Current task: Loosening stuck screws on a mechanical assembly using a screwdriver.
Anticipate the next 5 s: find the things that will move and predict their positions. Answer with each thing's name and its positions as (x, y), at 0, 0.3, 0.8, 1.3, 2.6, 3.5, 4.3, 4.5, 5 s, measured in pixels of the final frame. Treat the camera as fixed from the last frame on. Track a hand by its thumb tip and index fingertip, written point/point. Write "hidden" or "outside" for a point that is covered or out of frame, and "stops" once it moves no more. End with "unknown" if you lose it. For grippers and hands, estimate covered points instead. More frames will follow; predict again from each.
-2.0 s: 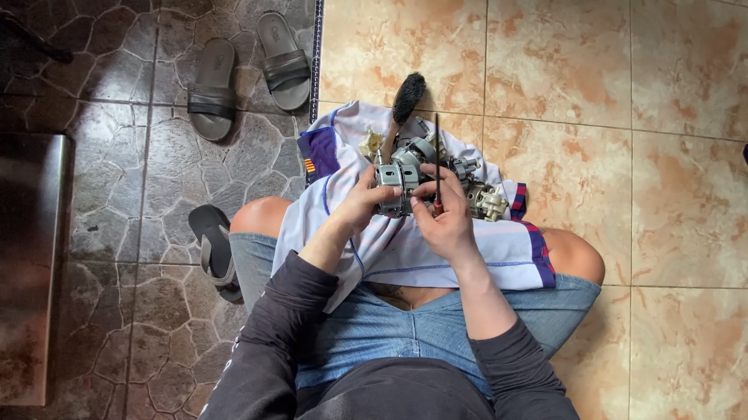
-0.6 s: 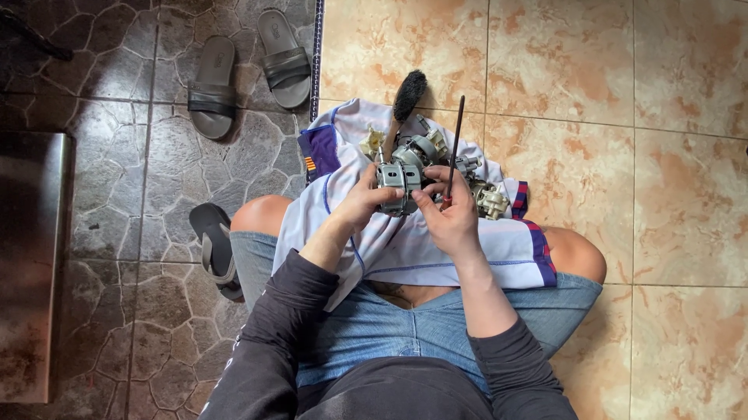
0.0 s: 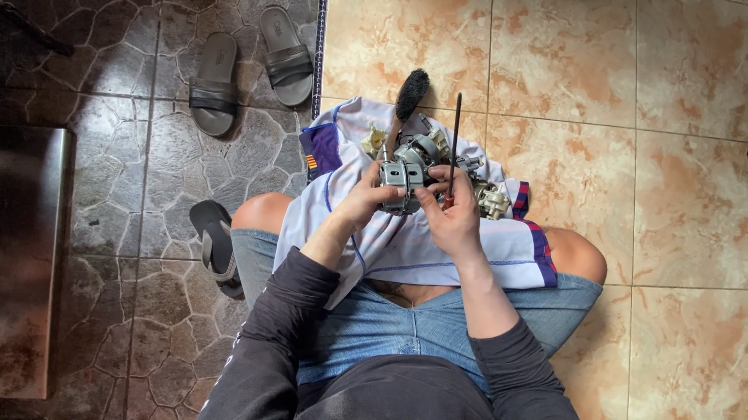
red-handled screwdriver: (453, 154) (457, 151) (443, 156) (434, 157) (435, 158) (434, 161) (434, 163) (431, 164) (447, 172)
right hand: (420, 188)/(433, 175) (423, 186)/(437, 169) (412, 194)/(427, 171) (411, 195)/(417, 176) (417, 189)/(416, 181) (416, 194)/(417, 186) (416, 193)/(417, 184) (416, 192)/(415, 183) (425, 188)/(425, 185)

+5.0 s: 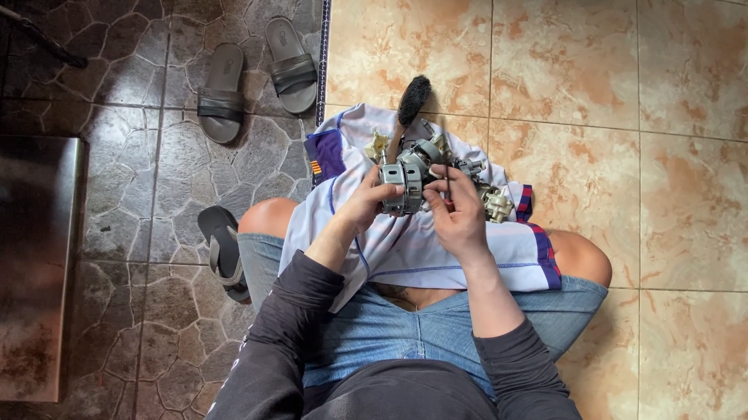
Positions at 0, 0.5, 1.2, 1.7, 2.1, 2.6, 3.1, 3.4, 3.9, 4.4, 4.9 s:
red-handled screwdriver: (448, 175) (455, 166) (434, 160) (456, 155) (472, 156) (466, 158) (481, 159) (458, 158) (459, 167) (450, 156) (448, 158)
grey metal motor housing half: (393, 187) (380, 174) (392, 172) (391, 173) (390, 178) (385, 178) (389, 184) (383, 182) (378, 182) (391, 186) (388, 183)
grey motor housing half with black gearbox: (415, 184) (402, 169) (411, 162) (407, 154) (401, 153) (400, 156) (400, 157) (393, 156) (392, 160) (409, 167) (406, 163)
left hand: (401, 188)/(396, 170) (393, 175)/(382, 160) (404, 185)/(384, 158) (422, 193)/(378, 155) (421, 199)/(371, 161) (408, 192)/(367, 150) (416, 198)/(373, 167) (411, 189)/(365, 164) (362, 168)/(369, 146) (369, 159)/(402, 163) (374, 159)/(377, 147)
right hand: (425, 191)/(425, 189) (443, 197)/(447, 193) (411, 192)/(420, 177) (417, 185)/(425, 184) (423, 183)/(432, 183) (416, 188)/(430, 186) (426, 185)/(444, 186) (413, 196)/(429, 191) (444, 202)/(442, 196) (423, 189)/(428, 187) (420, 193)/(421, 188)

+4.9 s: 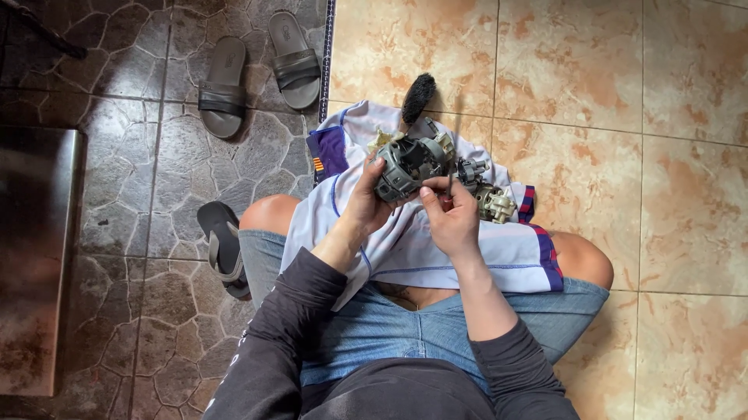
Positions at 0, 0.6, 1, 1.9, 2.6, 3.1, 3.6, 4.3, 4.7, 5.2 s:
red-handled screwdriver: (453, 157) (455, 159) (449, 161) (466, 164) (448, 161) (436, 165) (433, 170) (432, 167) (428, 176) (430, 165)
grey metal motor housing half: (393, 182) (395, 182) (398, 182) (398, 186) (398, 191) stops
grey motor housing half with black gearbox: (411, 162) (418, 164) (421, 162) (417, 163) (419, 168) stops
left hand: (380, 157)/(382, 146) (390, 170)/(388, 144) (384, 168)/(387, 152) (383, 167)/(388, 162) (381, 152)/(413, 171) (390, 160)/(417, 181) stops
right hand: (425, 192)/(425, 187) (417, 198)/(426, 201) (420, 201)/(422, 200) (431, 198)/(431, 194) (420, 197)/(434, 193) (418, 200)/(429, 189) (420, 208)/(425, 192) (412, 207)/(423, 193) (416, 212)/(422, 194) (410, 203)/(423, 193)

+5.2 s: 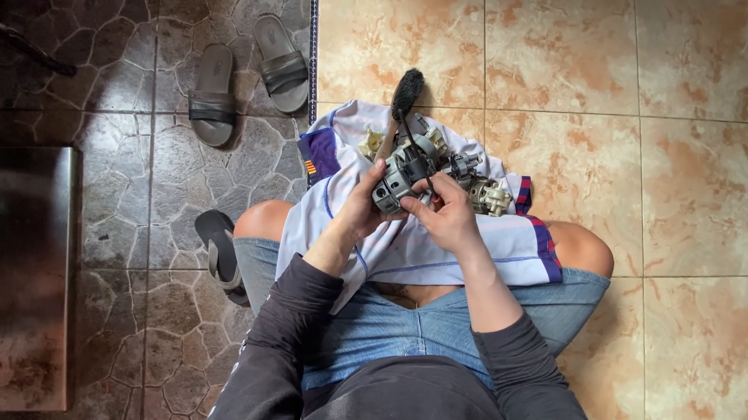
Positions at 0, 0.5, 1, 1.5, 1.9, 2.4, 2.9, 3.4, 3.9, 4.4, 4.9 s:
red-handled screwdriver: (420, 160) (417, 165) (419, 168) (421, 163) (419, 166) (416, 170) (420, 162) (415, 165) (418, 166) (421, 163) (461, 155)
right hand: (402, 199)/(414, 189) (404, 201)/(412, 189) (410, 205)/(411, 189) (409, 204)/(410, 189) (408, 206)/(412, 190) (412, 202)/(407, 185) (405, 199)/(409, 188) (404, 199)/(407, 187) (410, 200)/(408, 189) (407, 197)/(408, 186) (415, 192)/(449, 164)

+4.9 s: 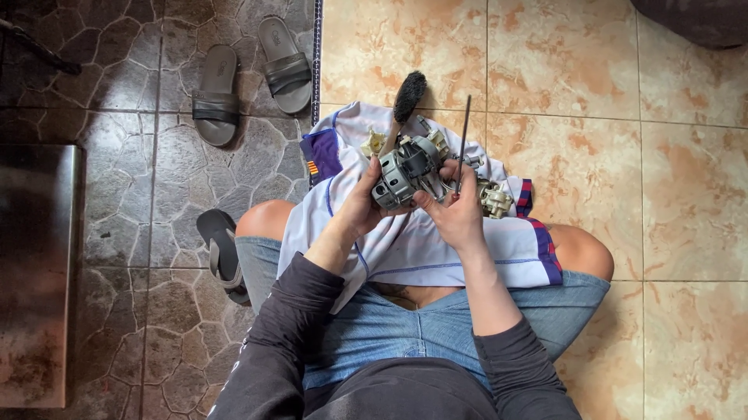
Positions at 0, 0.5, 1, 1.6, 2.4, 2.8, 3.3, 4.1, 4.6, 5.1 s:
red-handled screwdriver: (462, 154) (496, 142) (496, 153) (483, 158) (481, 152) (476, 153) (486, 155) (455, 166) (452, 149) (468, 159)
grey metal motor housing half: (392, 188) (390, 188) (389, 188) (397, 165) (393, 177) (394, 193) (392, 194) hidden hidden (398, 178)
grey motor housing half with black gearbox: (416, 163) (455, 169) (464, 173) (452, 174) (466, 183) (456, 186) (449, 177) (392, 196) (416, 182) (440, 190)
left hand: (370, 148)/(406, 168) (366, 147)/(408, 177) (374, 187)/(398, 156) (367, 156)/(386, 151) (383, 167)/(384, 147) (399, 188)/(396, 174) (394, 184)/(386, 166) (374, 182)/(403, 167) (379, 156)/(409, 155) (389, 178)/(382, 164)
right hand: (415, 191)/(449, 163) (458, 169)/(463, 170) (504, 168)/(470, 177) (488, 169)/(459, 177) (507, 176)/(458, 173) (498, 180)/(459, 182) (455, 182)/(461, 177) (419, 205)/(431, 180) (420, 196)/(436, 165) (443, 183)/(461, 186)

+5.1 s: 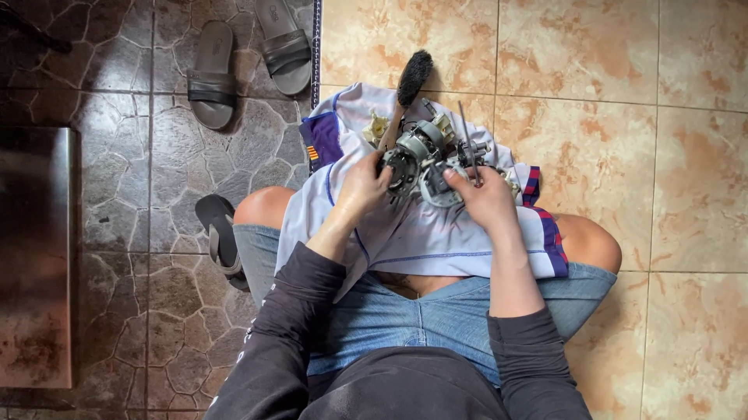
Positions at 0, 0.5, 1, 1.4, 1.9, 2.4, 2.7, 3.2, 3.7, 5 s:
red-handled screwdriver: (471, 152) (491, 151) (467, 156) (481, 146) (491, 155) (441, 205) (455, 185) (484, 143) (463, 149) (441, 227)
grey metal motor housing half: (399, 170) (390, 151) (388, 149) (387, 150) (381, 164) (396, 186) (398, 182) hidden hidden (400, 189)
grey motor housing half with black gearbox: (442, 183) (463, 174) (436, 190) (433, 190) (442, 193) (444, 179) (441, 177) (423, 181) (406, 184) (376, 161)
left hand: (390, 170)/(383, 155) (376, 163)/(372, 145) (370, 165)/(367, 146) (373, 160)/(367, 145) (371, 149)/(369, 146) (393, 176)/(382, 174) (395, 177)/(384, 155) (394, 159)/(412, 147) (377, 154)/(410, 171) (352, 134)/(379, 134)
right hand: (445, 176)/(464, 179) (473, 159)/(485, 174) (455, 180)/(462, 181) (466, 175)/(472, 178) (468, 190)/(476, 183) (416, 219)/(441, 210) (432, 203)/(443, 190) (456, 177)/(471, 177) (439, 169)/(447, 170) (460, 251)/(444, 229)

